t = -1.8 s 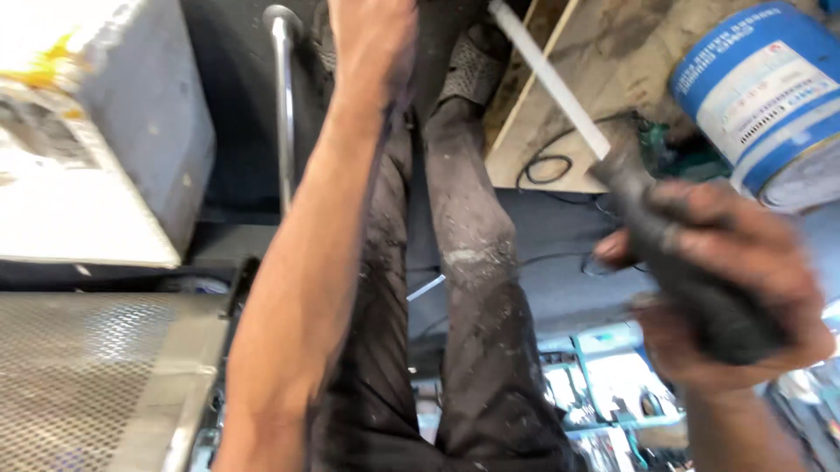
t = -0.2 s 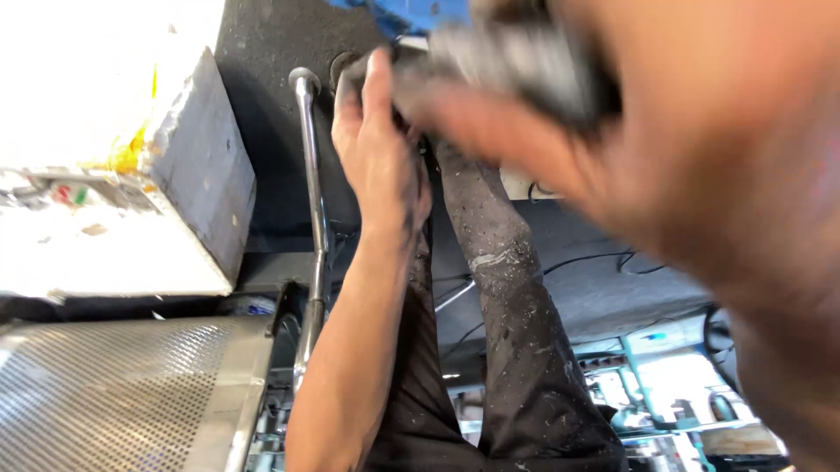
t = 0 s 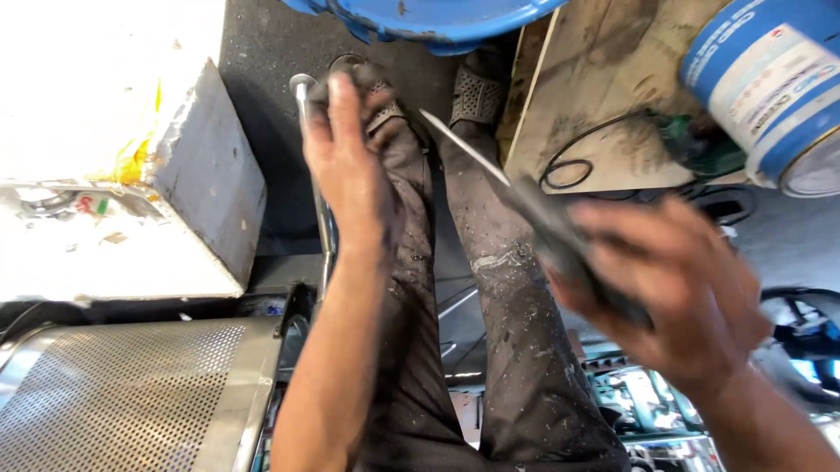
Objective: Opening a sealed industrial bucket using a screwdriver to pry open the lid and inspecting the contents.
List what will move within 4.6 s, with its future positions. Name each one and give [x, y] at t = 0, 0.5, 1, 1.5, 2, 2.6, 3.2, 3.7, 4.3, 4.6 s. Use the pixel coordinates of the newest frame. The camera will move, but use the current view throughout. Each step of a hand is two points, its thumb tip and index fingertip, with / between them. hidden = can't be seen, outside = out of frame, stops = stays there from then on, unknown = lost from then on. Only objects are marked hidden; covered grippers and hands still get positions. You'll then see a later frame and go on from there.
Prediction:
black-handled screwdriver: [538, 210] [636, 148] [593, 145] [512, 107] [477, 29] [486, 125] [545, 135] [583, 125] [616, 95] [682, 111]
left hand: [332, 79]/[347, 74] [470, 59]/[461, 40] [474, 66]/[475, 47] [479, 76]/[461, 48] [483, 81]/[450, 42] [486, 39]/[491, 29] [492, 22]/[484, 14] [467, 41]/[474, 34] [478, 35]/[489, 38] [482, 37]/[497, 46]
right hand: [537, 264]/[589, 232] [656, 192]/[676, 162] [635, 183]/[625, 166] [511, 137]/[519, 103] [510, 13]/[466, 29] [494, 143]/[493, 122] [537, 143]/[549, 147] [579, 139]/[580, 141] [626, 116]/[621, 89] [689, 186]/[690, 119]

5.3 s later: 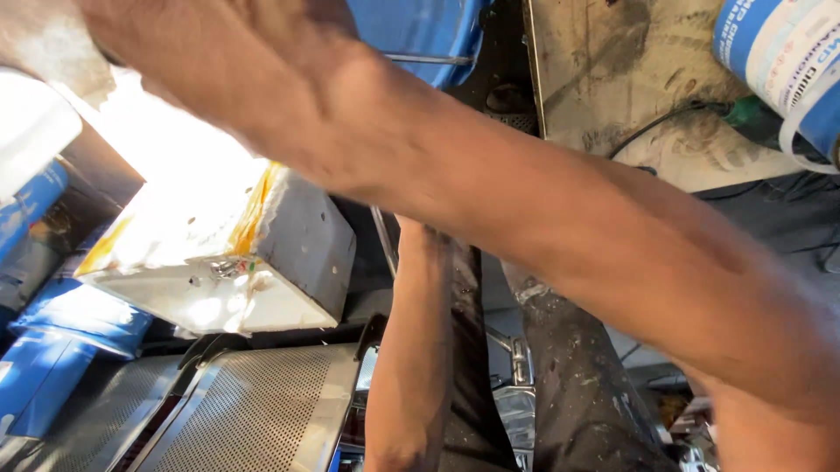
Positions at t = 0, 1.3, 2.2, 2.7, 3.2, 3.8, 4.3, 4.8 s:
black-handled screwdriver: [394, 58] [552, 147] [459, 169] [443, 89] [453, 105] [555, 105] outside outside
blue metal bucket lid: [413, 29] [413, 29] [413, 29] [413, 29] [413, 29] [413, 29] outside outside
left hand: [389, 116]/[406, 105] [380, 119]/[421, 112] [437, 157]/[457, 150] [398, 168]/[383, 166] [401, 45]/[370, 22] [344, 79]/[326, 65] outside outside
right hand: outside/[226, 2] [542, 159]/[571, 136] [524, 176]/[506, 130] [422, 109]/[441, 53] [412, 101]/[425, 87] [512, 106]/[529, 86] outside outside

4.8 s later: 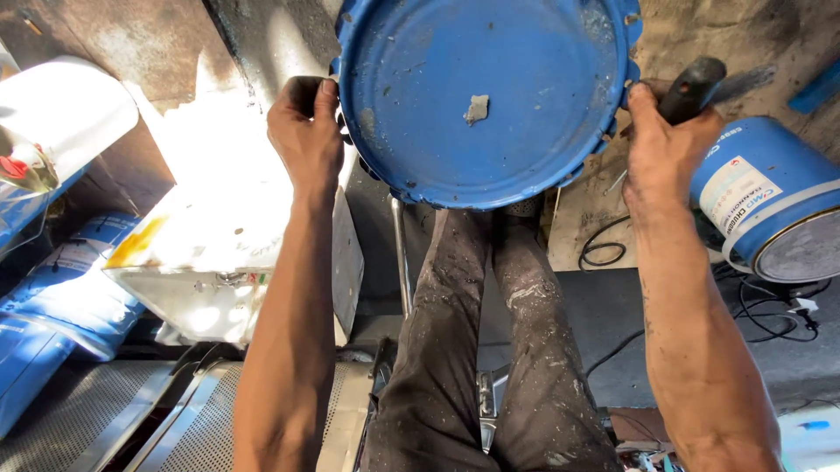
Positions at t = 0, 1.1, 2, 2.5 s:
black-handled screwdriver: [680, 100] [696, 83] [676, 72] [663, 142]
blue metal bucket lid: [483, 81] [483, 61] [470, 71] [460, 77]
left hand: [330, 78]/[335, 93] [309, 103]/[310, 121] [312, 101]/[317, 119] [308, 67]/[313, 85]
right hand: [632, 93]/[638, 88] [651, 63]/[669, 58] [632, 62]/[642, 58] [626, 113]/[636, 123]

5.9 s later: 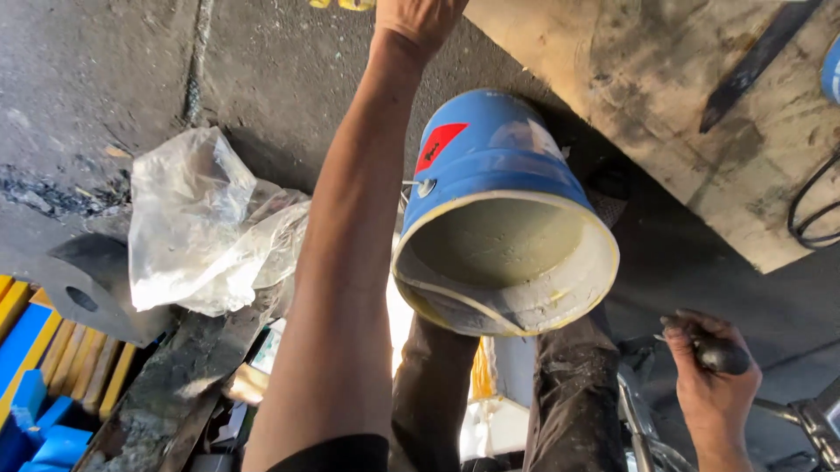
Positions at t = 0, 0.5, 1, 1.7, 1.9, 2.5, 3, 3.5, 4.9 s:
black-handled screwdriver: [706, 347] [703, 350] [695, 360] [637, 356] [656, 372] [660, 366] [661, 371] [655, 370] [635, 358]
long pale gasket strip: [462, 299] [462, 299] [462, 299] [439, 286] [448, 273] [453, 264] [506, 282] [507, 288] [484, 290]
right hand: [671, 325]/[680, 318] [659, 323]/[676, 320] [650, 343]/[666, 335] [598, 354]/[610, 339] [616, 363]/[626, 347] [624, 361]/[633, 342] [625, 366]/[632, 350] [619, 367]/[627, 349] [603, 355]/[614, 338]

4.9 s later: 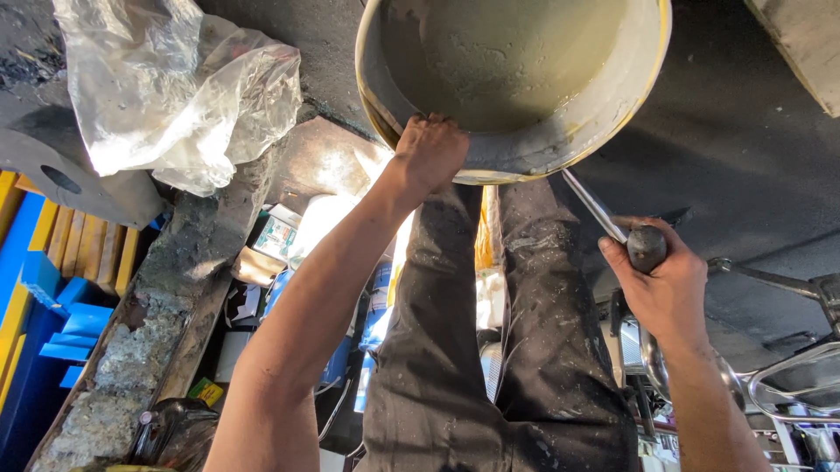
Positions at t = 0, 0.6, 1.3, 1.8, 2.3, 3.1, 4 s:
black-handled screwdriver: [644, 245] [652, 234] [666, 225] hidden hidden hidden hidden
long pale gasket strip: [470, 170] [496, 184] [479, 168] [483, 188] [488, 171] [502, 179] [459, 143]
left hand: [443, 166]/[448, 155] [467, 186]/[466, 180] [453, 176]/[451, 168] [449, 210]/[452, 202] [455, 183]/[461, 179] [468, 193]/[468, 182] [481, 203]/[484, 188]
right hand: [607, 243]/[623, 224] [616, 231]/[628, 216] [634, 223]/[649, 206] unknown

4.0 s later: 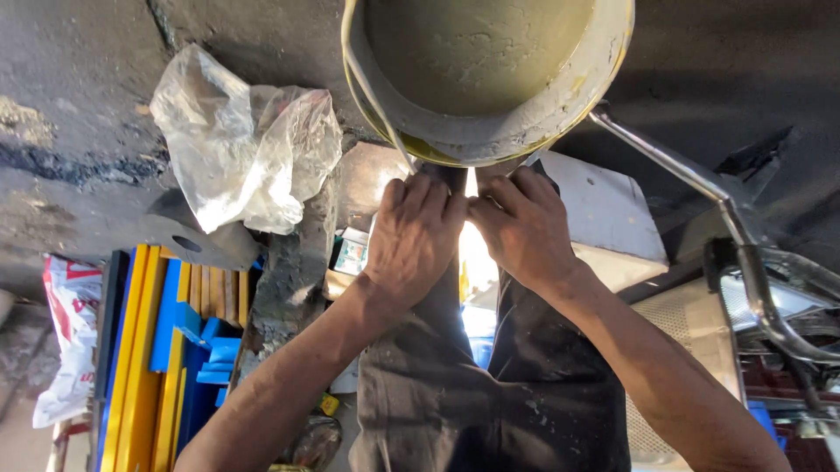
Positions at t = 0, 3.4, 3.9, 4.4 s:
long pale gasket strip: [409, 164] [822, 310] [742, 318] [596, 43]
left hand: [453, 217]/[451, 201] [668, 222]/[660, 228] [387, 225]/[415, 226] [194, 247]/[239, 221]

